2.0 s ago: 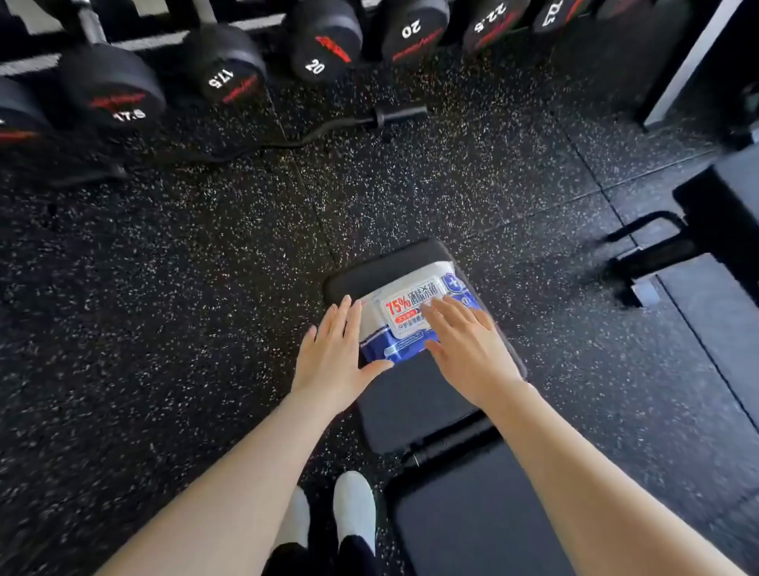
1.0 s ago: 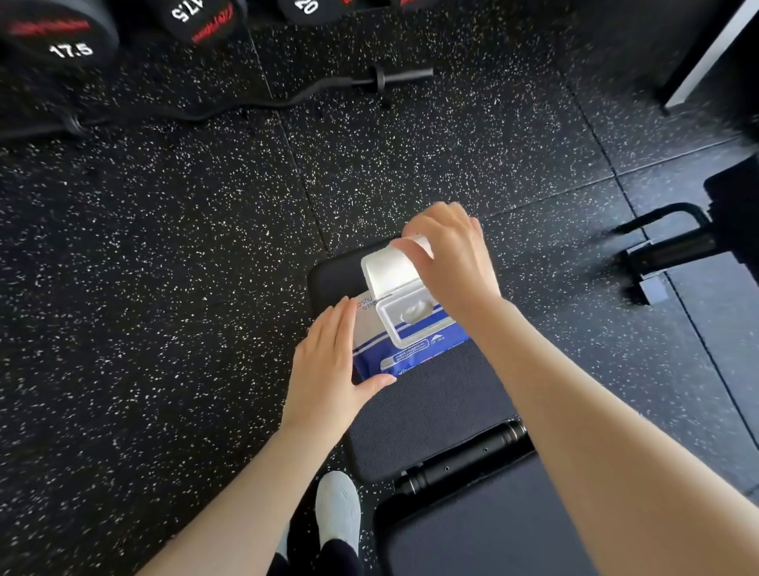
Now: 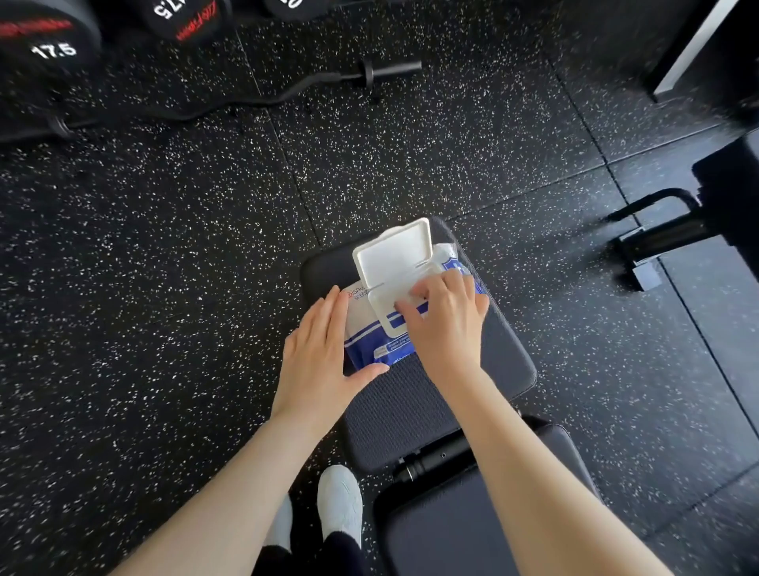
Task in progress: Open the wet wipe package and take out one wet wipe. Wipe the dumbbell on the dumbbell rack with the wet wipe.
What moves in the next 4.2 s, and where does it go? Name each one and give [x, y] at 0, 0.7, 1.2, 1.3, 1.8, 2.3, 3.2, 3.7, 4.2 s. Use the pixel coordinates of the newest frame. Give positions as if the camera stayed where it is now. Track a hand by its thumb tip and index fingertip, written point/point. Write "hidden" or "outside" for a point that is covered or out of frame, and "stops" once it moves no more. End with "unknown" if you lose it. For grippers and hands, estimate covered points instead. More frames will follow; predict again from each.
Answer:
blue and white wet wipe package: [401, 310] [402, 310] [406, 312] [416, 309] [416, 304] [416, 356] [416, 356] hidden hidden
white wet wipe: hidden [421, 296] [455, 307] [482, 320] [484, 343] [447, 309] hidden hidden hidden
left hand: [387, 364]/[340, 289] [389, 364]/[343, 284] [398, 337]/[341, 253] [412, 318]/[353, 225] [432, 367]/[419, 298] [409, 271]/[411, 297] unknown
right hand: [405, 296]/[416, 293] [443, 287]/[440, 293] [502, 264]/[502, 269] [524, 275]/[525, 280] [520, 297]/[527, 307] [483, 256]/[489, 266] unknown

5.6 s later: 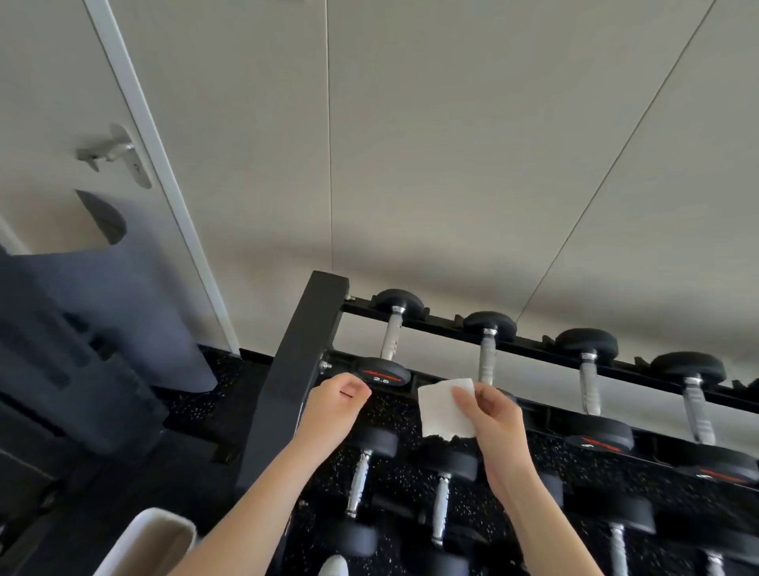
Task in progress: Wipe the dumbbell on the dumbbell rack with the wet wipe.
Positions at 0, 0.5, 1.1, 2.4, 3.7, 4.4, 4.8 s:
white wet wipe: [446, 409] [426, 349] [399, 311] [382, 353] [403, 330] [390, 351] [396, 353]
left hand: [368, 386]/[369, 388] [381, 370]/[372, 360] [378, 360]/[372, 356] stops
right hand: [454, 390]/[449, 390] [437, 340]/[434, 338] [392, 303]/[392, 306] [381, 355]/[381, 352] [400, 327]/[398, 330] [396, 340]/[387, 339] [392, 355]/[397, 356]

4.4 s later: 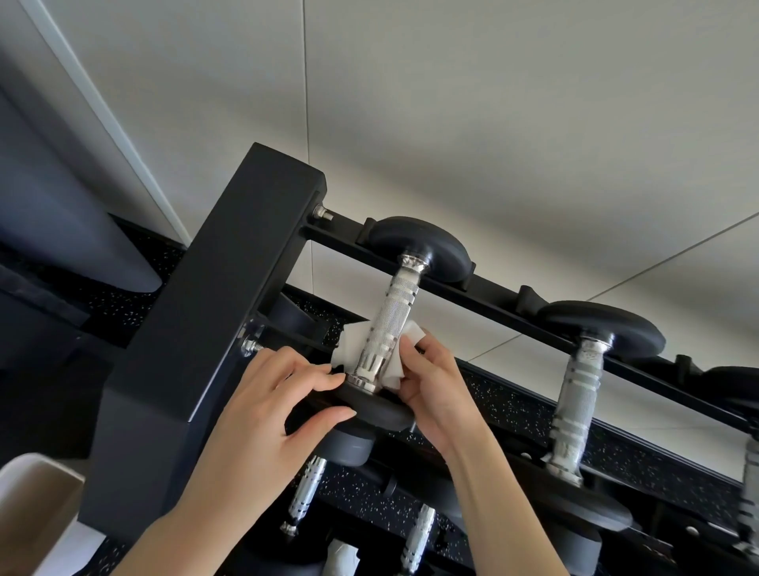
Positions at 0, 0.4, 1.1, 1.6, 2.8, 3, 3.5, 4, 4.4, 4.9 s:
white wet wipe: [382, 353] [393, 368] [345, 357] [357, 343] [426, 307] [520, 330] [630, 372] [607, 361] [609, 354] [566, 422]
left hand: [350, 409]/[343, 383] [350, 407]/[342, 380] [330, 400]/[324, 370] [323, 399]/[321, 371] [338, 399]/[336, 367] [394, 404]/[380, 377] [623, 527]/[582, 464] [606, 520]/[566, 478] [611, 524]/[567, 476] [605, 522]/[559, 470]
right hand: [398, 334]/[380, 325] [383, 370]/[393, 378] [329, 355]/[345, 360] [347, 342]/[354, 337] [412, 309]/[419, 311] [512, 333]/[519, 330] [629, 382]/[631, 377] [607, 369]/[612, 356] [613, 359]/[610, 349] [563, 432]/[569, 421]

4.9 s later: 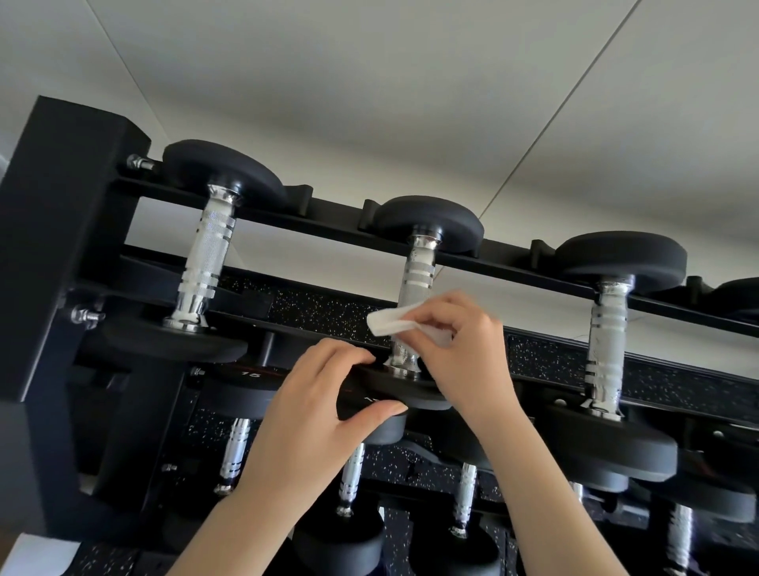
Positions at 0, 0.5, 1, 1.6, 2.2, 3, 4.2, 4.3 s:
white wet wipe: [397, 322] [411, 358] [424, 333] [443, 259] [432, 274] [435, 337] [374, 342] [376, 341]
left hand: [404, 401]/[380, 366] [403, 402]/[375, 374] [400, 402]/[373, 374] [403, 402]/[376, 377] [401, 404]/[376, 375] [403, 401]/[376, 374] [369, 389]/[361, 369] [367, 388]/[362, 368]
right hand: [395, 332]/[400, 320] [408, 365]/[411, 360] [419, 331]/[425, 339] [435, 258]/[435, 265] [433, 268]/[417, 265] [418, 347]/[419, 342] [368, 346]/[375, 341] [369, 342]/[375, 335]

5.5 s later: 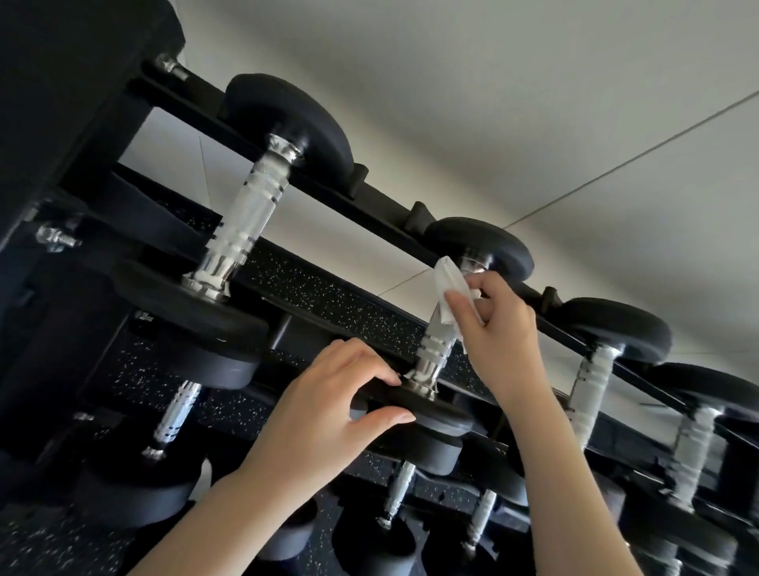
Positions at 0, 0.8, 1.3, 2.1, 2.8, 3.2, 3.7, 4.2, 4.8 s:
white wet wipe: [452, 289] [664, 422] [616, 358] [617, 358] [594, 402] [578, 445] [595, 439] [619, 376] [605, 368]
left hand: [414, 410]/[398, 388] [623, 503]/[586, 450] [639, 517]/[590, 472] [630, 513]/[589, 470] [630, 516]/[593, 470] [620, 520]/[579, 471] [618, 516]/[578, 471] stops
right hand: [447, 293]/[454, 294] [664, 424]/[663, 424] [624, 366]/[618, 359] [618, 364]/[618, 361] [592, 406]/[600, 404] [578, 453]/[585, 447] [587, 438]/[597, 439] [609, 376]/[613, 381] [606, 370]/[593, 352]

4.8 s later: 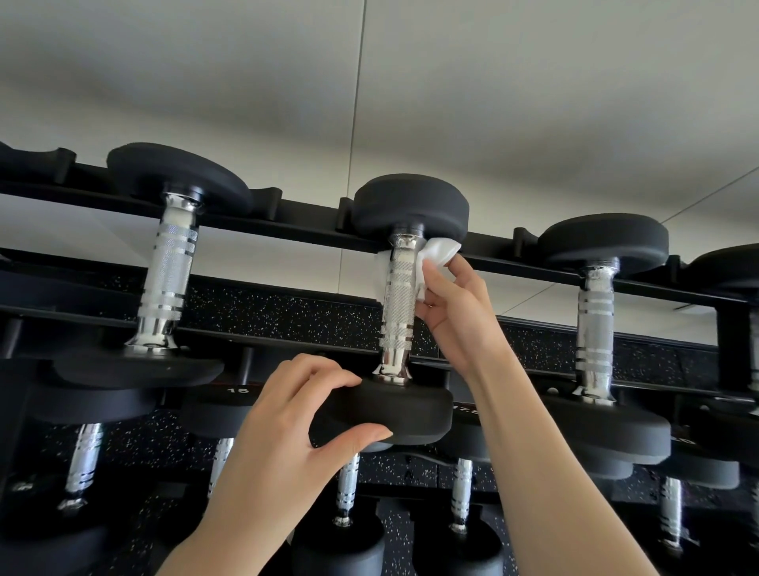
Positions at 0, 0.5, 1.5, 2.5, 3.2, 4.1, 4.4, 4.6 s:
white wet wipe: [425, 261] [411, 315] [376, 354] [379, 249] [384, 310] [676, 363] [688, 332] [640, 298]
left hand: [387, 426]/[364, 388] [385, 425]/[363, 387] [382, 426]/[359, 384] [368, 430]/[353, 387] [369, 434]/[352, 388] [628, 475]/[573, 407] [674, 457]/[614, 405] [656, 455]/[605, 400]
right hand: [419, 263]/[411, 249] [411, 312]/[395, 300] [370, 355]/[371, 350] [373, 243]/[386, 247] [379, 307]/[387, 311] [682, 351]/[678, 360] [692, 323]/[691, 331] [650, 294]/[645, 294]

